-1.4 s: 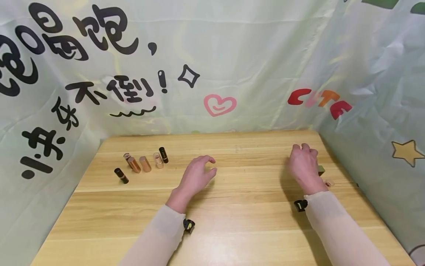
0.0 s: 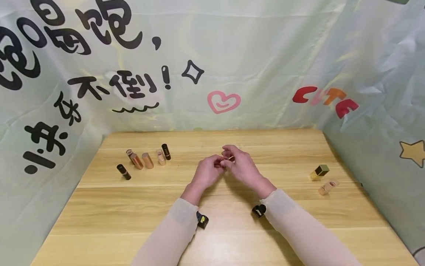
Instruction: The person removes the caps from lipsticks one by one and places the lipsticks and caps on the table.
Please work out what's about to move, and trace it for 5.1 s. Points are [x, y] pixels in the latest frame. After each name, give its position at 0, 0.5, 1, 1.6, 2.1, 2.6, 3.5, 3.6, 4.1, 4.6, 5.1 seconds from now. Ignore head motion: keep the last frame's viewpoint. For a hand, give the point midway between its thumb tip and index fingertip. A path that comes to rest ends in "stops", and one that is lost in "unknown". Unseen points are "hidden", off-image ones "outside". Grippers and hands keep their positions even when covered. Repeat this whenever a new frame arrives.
pink lipstick with red tip: [222, 161] [215, 163] [213, 165] [209, 162] [202, 154] stops
clear lipstick cap: [228, 157] [219, 159] [217, 159] [215, 151] [214, 151] [211, 154] [205, 154] stops
left hand: [229, 165] [224, 166] [222, 168] [215, 165] [208, 157] [208, 157] [204, 157] [204, 157] [201, 156] [204, 162] [235, 172]
right hand: [226, 156] [219, 161] [218, 161] [216, 153] [217, 151] [214, 155] [209, 155] [209, 155] [211, 155] [233, 157] [274, 165]

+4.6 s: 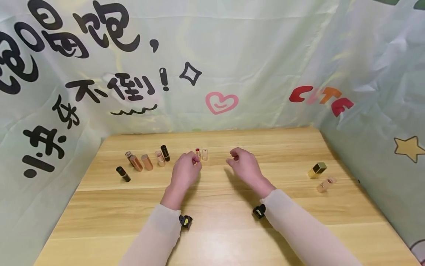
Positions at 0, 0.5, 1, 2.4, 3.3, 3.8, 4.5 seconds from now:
pink lipstick with red tip: [322, 188] [322, 188] hidden [246, 177] [230, 173] stops
clear lipstick cap: [329, 182] [329, 182] hidden [253, 173] [235, 169] stops
left hand: [203, 163] [234, 172] [243, 172] [242, 173] [236, 176] stops
right hand: [232, 157] [272, 164] [323, 169] [251, 169] [234, 172] stops

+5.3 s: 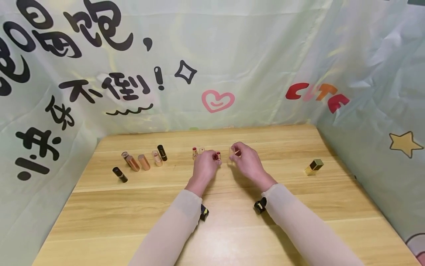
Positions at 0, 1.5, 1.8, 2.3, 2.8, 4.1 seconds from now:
left hand: [224, 162] [225, 156] [225, 156] [221, 158] [217, 167] [164, 156]
right hand: [234, 154] [230, 152] [230, 153] [232, 151] [235, 153] [203, 170]

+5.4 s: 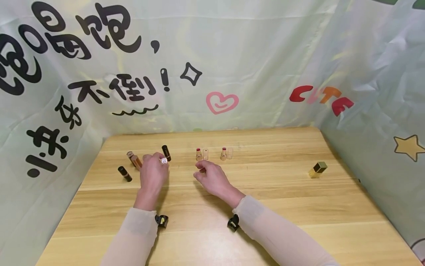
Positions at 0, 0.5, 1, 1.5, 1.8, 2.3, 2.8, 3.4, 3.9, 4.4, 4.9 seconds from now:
pink lipstick with red tip: [163, 163] [181, 168] [198, 170] [210, 171] [215, 173] [217, 173] [219, 173] [220, 173] stops
clear lipstick cap: [164, 160] [184, 166] [203, 167] [214, 169] [220, 171] [222, 169] [223, 169] [224, 168] [224, 168] stops
left hand: [168, 162] [189, 167] [207, 169] [219, 172] [221, 178] [225, 178] [227, 176] [228, 174] stops
right hand: [198, 170] [202, 169] [205, 168] [217, 170] [222, 167] [224, 167] [224, 169] [226, 168] [226, 168] [227, 168] [231, 166]

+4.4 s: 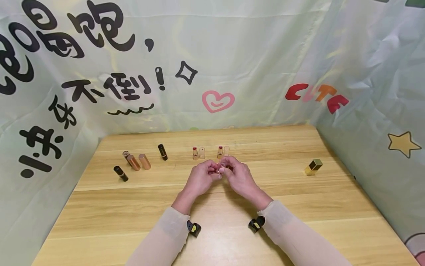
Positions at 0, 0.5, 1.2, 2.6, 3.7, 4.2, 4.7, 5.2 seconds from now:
pink lipstick with red tip: [216, 171] [219, 170] [221, 169] [245, 155] [247, 152] stops
clear lipstick cap: [221, 167] [223, 165] [227, 160] [253, 155] [253, 151] stops
left hand: [225, 174] [227, 172] [228, 172] [248, 160] [248, 155] [248, 162] [240, 172] [221, 170]
right hand: [224, 167] [227, 164] [229, 162] [256, 156] [255, 151] [259, 148] [254, 155] [238, 159]

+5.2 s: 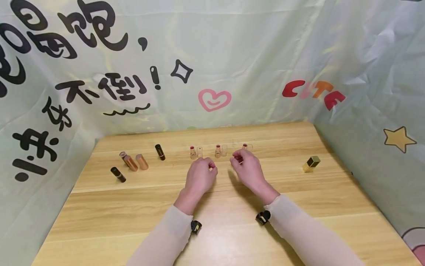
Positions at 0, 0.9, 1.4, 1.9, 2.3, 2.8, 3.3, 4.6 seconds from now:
peach lipstick tube: [141, 162] [141, 162] [144, 161] [147, 160] [148, 160] [173, 167] [191, 162] [198, 168]
left hand: [218, 169] [183, 170] [155, 159] [147, 157] [151, 157] [179, 167] [198, 165] [202, 174]
right hand: [236, 158] [205, 165] [187, 168] [182, 170] [183, 170] [187, 165] [195, 167] [199, 171]

